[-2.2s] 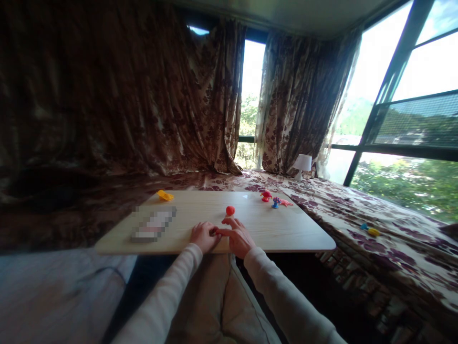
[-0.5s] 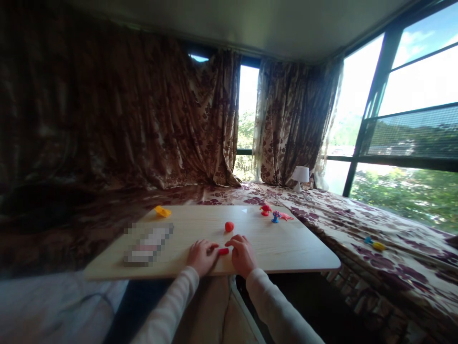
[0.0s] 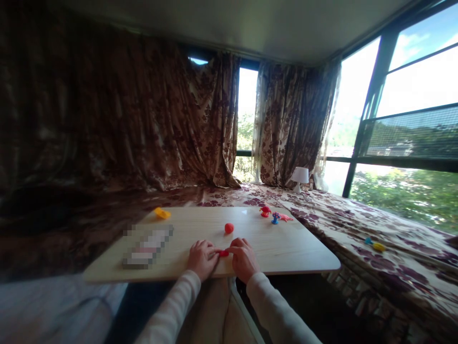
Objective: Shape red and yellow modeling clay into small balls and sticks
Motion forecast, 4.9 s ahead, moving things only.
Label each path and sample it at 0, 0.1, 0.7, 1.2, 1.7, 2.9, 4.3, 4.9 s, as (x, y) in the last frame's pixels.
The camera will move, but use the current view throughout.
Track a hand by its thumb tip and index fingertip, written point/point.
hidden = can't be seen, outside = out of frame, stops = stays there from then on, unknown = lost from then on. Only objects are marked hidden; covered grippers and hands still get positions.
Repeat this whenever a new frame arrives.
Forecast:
right hand: (236, 253)/(222, 253) (236, 253)/(222, 253) (235, 254)/(221, 250) (234, 254)/(219, 248) (232, 257)/(216, 254) (233, 254)/(220, 253) (226, 253)/(224, 255) (225, 253)/(223, 254)

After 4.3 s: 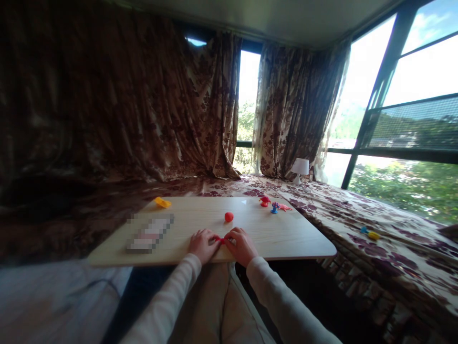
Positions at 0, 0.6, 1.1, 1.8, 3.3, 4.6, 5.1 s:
right hand: (226, 240)/(224, 241) (224, 240)/(223, 241) (229, 239)/(220, 234) (232, 243)/(218, 231) (229, 239)/(225, 236) stops

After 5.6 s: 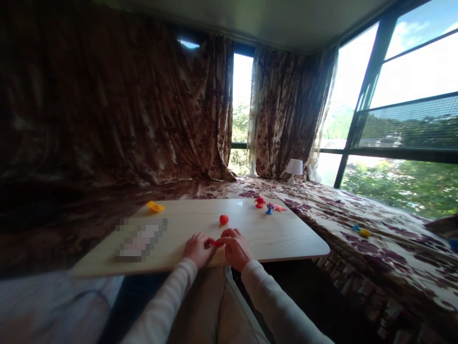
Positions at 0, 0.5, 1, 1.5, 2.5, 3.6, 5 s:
right hand: (229, 247)/(213, 244) (231, 249)/(212, 242) (233, 244)/(221, 241) (224, 241)/(220, 241) (216, 237)/(211, 236) (225, 241)/(209, 234) (222, 242)/(215, 235)

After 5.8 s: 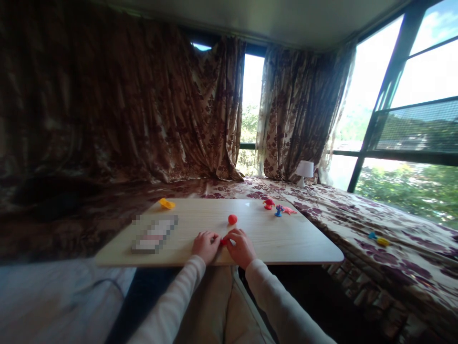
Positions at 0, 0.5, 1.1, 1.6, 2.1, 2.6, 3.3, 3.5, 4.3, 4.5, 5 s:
left hand: (218, 237)/(220, 240) (221, 240)/(221, 241) (222, 243)/(221, 241) (222, 244)/(221, 242) (223, 242)/(221, 243) (221, 242)/(221, 243) (215, 236)/(219, 234) (218, 243)/(222, 236) (223, 246)/(223, 234) (220, 245)/(219, 237) (220, 243)/(220, 241)
right hand: (229, 240)/(222, 242) (228, 242)/(223, 243) (231, 241)/(218, 241) (232, 244)/(215, 241) (241, 243)/(224, 237) (241, 243)/(226, 240) (233, 237)/(226, 238) (240, 244)/(227, 236) (237, 246)/(224, 236) stops

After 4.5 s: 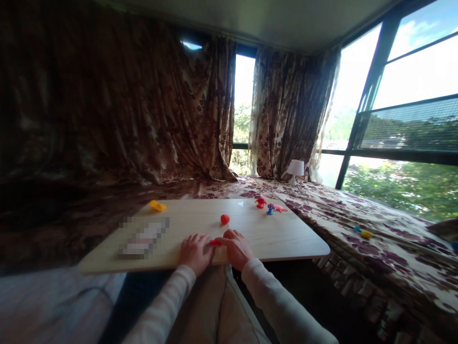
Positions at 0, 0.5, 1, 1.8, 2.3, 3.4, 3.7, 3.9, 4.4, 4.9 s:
left hand: (212, 245)/(211, 237) (212, 243)/(212, 241) (212, 244)/(212, 241) (212, 244)/(212, 241) (212, 244)/(213, 241) (215, 242)/(221, 239) (213, 242)/(212, 241) (212, 241)/(214, 238) (215, 242)/(215, 242) (211, 241)/(213, 242)
right hand: (227, 246)/(213, 239) (228, 245)/(215, 234) (228, 245)/(215, 236) (225, 246)/(212, 244) (230, 243)/(216, 238) (229, 241)/(222, 241) stops

